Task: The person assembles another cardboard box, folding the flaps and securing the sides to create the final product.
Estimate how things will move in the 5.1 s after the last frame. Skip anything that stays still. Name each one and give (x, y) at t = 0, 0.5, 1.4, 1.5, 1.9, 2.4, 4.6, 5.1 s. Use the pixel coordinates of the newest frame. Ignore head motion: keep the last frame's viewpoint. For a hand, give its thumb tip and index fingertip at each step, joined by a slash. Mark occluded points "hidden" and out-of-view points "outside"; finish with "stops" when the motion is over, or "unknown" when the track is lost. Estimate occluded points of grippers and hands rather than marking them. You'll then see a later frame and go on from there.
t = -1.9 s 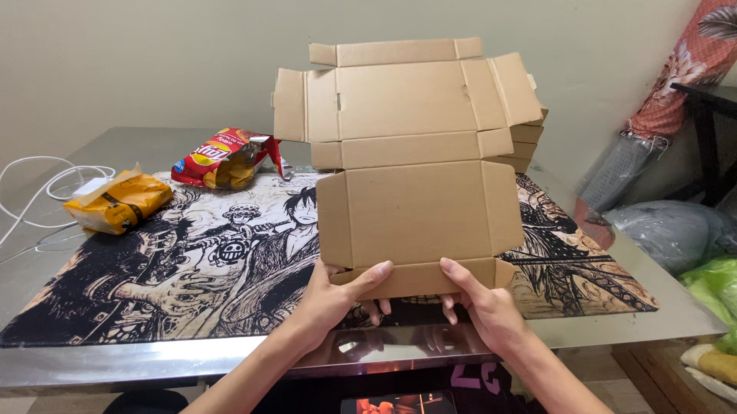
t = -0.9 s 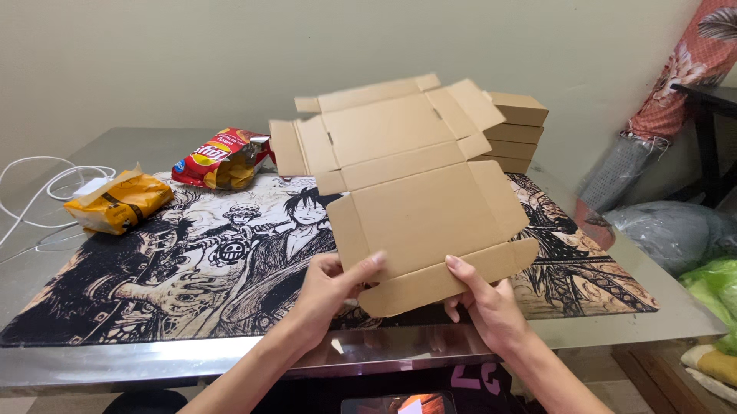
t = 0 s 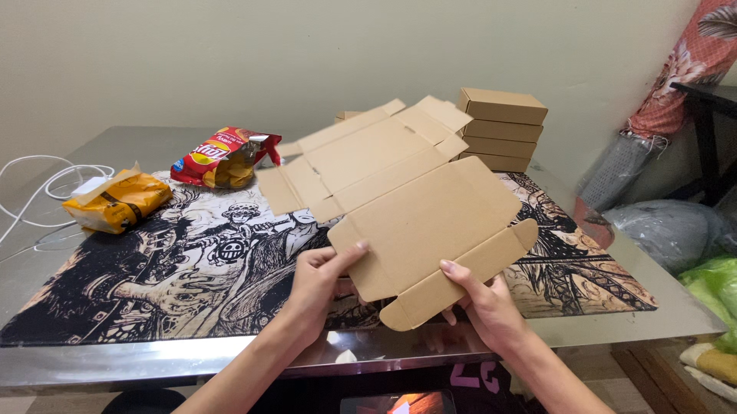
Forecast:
flat brown cardboard box blank: (396, 192) (388, 184) (377, 172) (377, 172) (365, 187) (359, 183) (351, 200) (406, 184)
left hand: (366, 246)/(365, 260) (367, 248)/(360, 268) (389, 262)/(385, 254) (392, 264)/(388, 257) (393, 268)/(383, 248) (401, 275)/(389, 273) (391, 302)/(401, 265) (330, 247)/(351, 238)
right hand: (444, 265)/(449, 261) (430, 274)/(434, 302) (416, 295)/(420, 303) (419, 293)/(421, 301) (420, 291)/(419, 299) (425, 289)/(422, 290) (465, 244)/(463, 249) (513, 234)/(513, 249)

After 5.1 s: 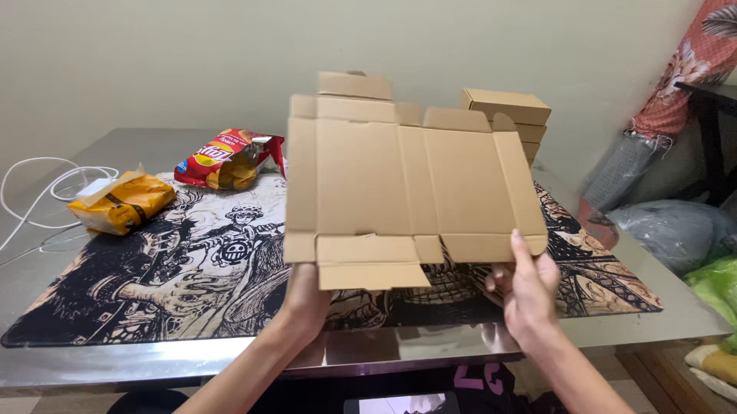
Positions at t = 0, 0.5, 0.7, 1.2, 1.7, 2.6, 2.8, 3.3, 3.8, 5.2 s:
flat brown cardboard box blank: (408, 184) (438, 196) (434, 203) (430, 204) (431, 210) (438, 200) (440, 187) (423, 193) (425, 199) (388, 184)
left hand: (332, 248)/(353, 238) (374, 259)/(379, 251) (380, 266)/(380, 254) (365, 246)/(367, 246) (386, 263)/(375, 258) (387, 275)/(382, 255) (388, 275)/(379, 250) (387, 276)/(372, 242) (393, 283)/(384, 251) (379, 266)/(391, 283)
right hand: (515, 234)/(515, 250) (533, 230)/(533, 240) (516, 232)/(526, 240) (517, 231)/(532, 248) (488, 248)/(493, 256) (472, 253)/(473, 275) (462, 252)/(457, 254) (457, 247)/(454, 251) (453, 252)/(451, 249) (479, 242)/(475, 239)

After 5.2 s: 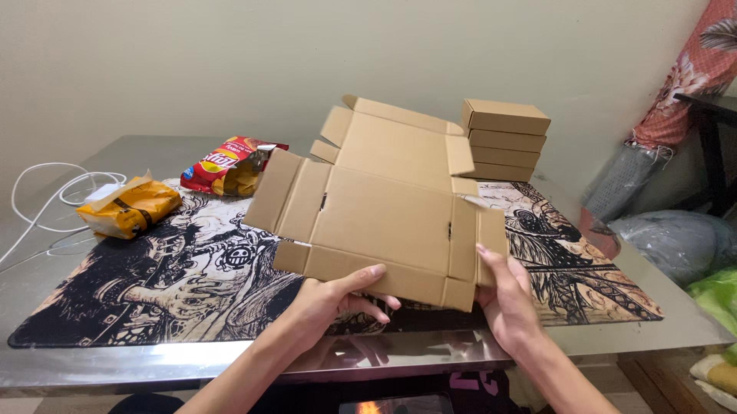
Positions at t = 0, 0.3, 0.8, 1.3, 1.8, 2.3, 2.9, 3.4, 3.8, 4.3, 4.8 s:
flat brown cardboard box blank: (391, 193) (391, 181) (398, 177) (401, 173) (416, 186) (420, 196) (398, 203) (382, 196) (387, 194) (398, 193) (398, 193)
left hand: (381, 273)/(393, 290) (386, 268)/(407, 286) (361, 249)/(373, 257) (365, 250)/(381, 256) (387, 262)/(394, 260) (335, 235)/(405, 247) (354, 239)/(385, 245) (351, 239)/(366, 248) (355, 240)/(365, 244) (365, 247)/(376, 249) (369, 254)/(376, 252)
right hand: (480, 250)/(477, 248) (464, 255)/(452, 258) (494, 243)/(459, 238) (506, 248)/(449, 244) (482, 249)/(439, 259) (482, 245)/(458, 247) (467, 252)/(445, 273) (523, 237)/(482, 235) (497, 240)/(468, 235) (468, 256)/(475, 238) (458, 258)/(455, 243)

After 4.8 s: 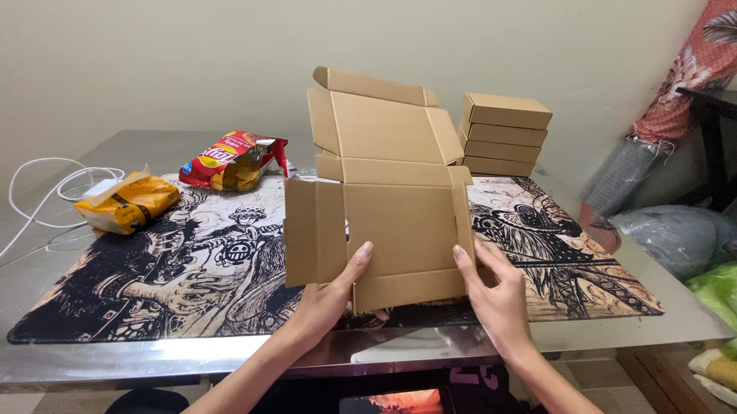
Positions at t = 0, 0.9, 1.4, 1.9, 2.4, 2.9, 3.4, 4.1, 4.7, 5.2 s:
flat brown cardboard box blank: (398, 186) (397, 191) (386, 197) (385, 195) (394, 194) (415, 191) (409, 191) (394, 182) (401, 191) (401, 188)
left hand: (369, 248)/(376, 246) (364, 245)/(372, 239) (353, 239)/(359, 235) (355, 241)/(359, 241) (358, 239)/(375, 245) (284, 218)/(350, 210) (347, 233)/(364, 231) (337, 237)/(343, 238) (344, 228)/(350, 238) (347, 229)/(350, 237)
right hand: (458, 252)/(456, 237) (472, 246)/(470, 231) (490, 243)/(486, 225) (454, 263)/(456, 223) (475, 242)/(465, 237) (488, 238)/(481, 247) (485, 239)/(476, 246) (456, 254)/(447, 285) (462, 250)/(451, 254) (466, 248)/(454, 251)

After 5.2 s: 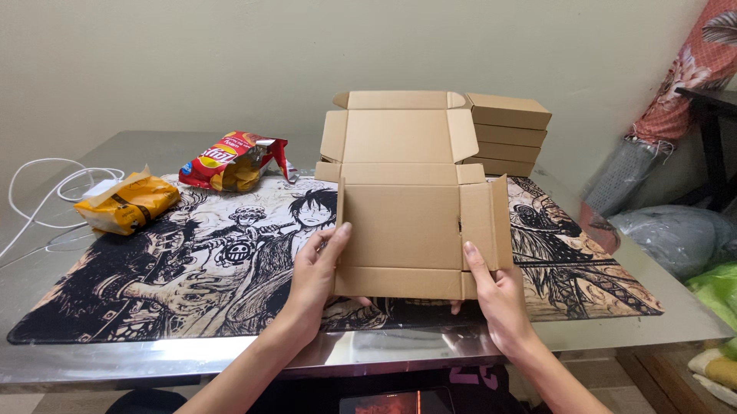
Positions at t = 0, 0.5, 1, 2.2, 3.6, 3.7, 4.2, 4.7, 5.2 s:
flat brown cardboard box blank: (401, 187) (405, 187) (403, 189) (398, 210) (413, 233) (414, 235) (414, 235) stops
left hand: (346, 228)/(350, 237) (310, 221)/(335, 212) (357, 235)/(369, 229) (347, 246)/(353, 239) (368, 270)/(363, 253) (370, 272)/(365, 254) (373, 270)/(362, 248) (369, 269)/(350, 213) (368, 251)/(365, 220)
right hand: (466, 248)/(453, 250) (472, 245)/(460, 246) (464, 250)/(472, 218) (469, 256)/(469, 233) (495, 237)/(481, 225) (493, 238)/(474, 233) (491, 238)/(485, 227) (483, 241)/(471, 215) (482, 244)/(490, 223)

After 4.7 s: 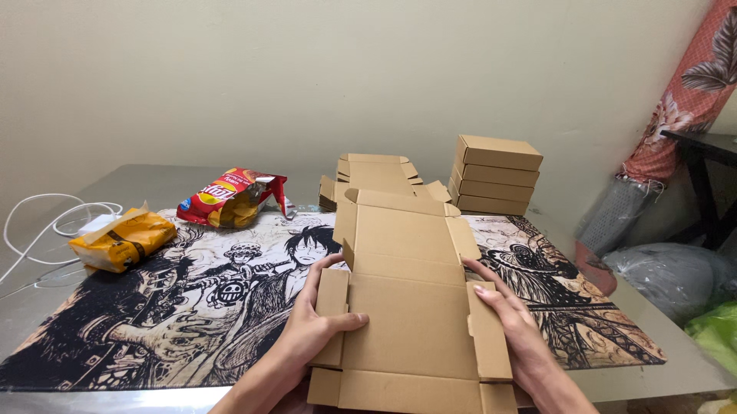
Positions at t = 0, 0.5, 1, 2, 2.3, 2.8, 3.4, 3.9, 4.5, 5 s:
flat brown cardboard box blank: (407, 282) (406, 287) (397, 294) (397, 296) (395, 296) (399, 305) (398, 310) (401, 319) (400, 323) (398, 326)
left hand: (363, 318)/(345, 258) (363, 299)/(360, 266) (343, 275)/(343, 285) (324, 276)/(329, 275) (330, 290)/(323, 272) (337, 284)/(337, 277) (331, 287)/(337, 287) (334, 289)/(338, 297) (328, 285)/(325, 275) (329, 273)/(336, 276)
right hand: (478, 289)/(466, 261) (477, 291)/(485, 268) (475, 293)/(471, 274) (479, 287)/(470, 264) (479, 286)/(466, 265) (482, 285)/(470, 265) (479, 290)/(471, 265) (463, 303)/(452, 260) (461, 303)/(452, 263) (461, 302)/(451, 268)

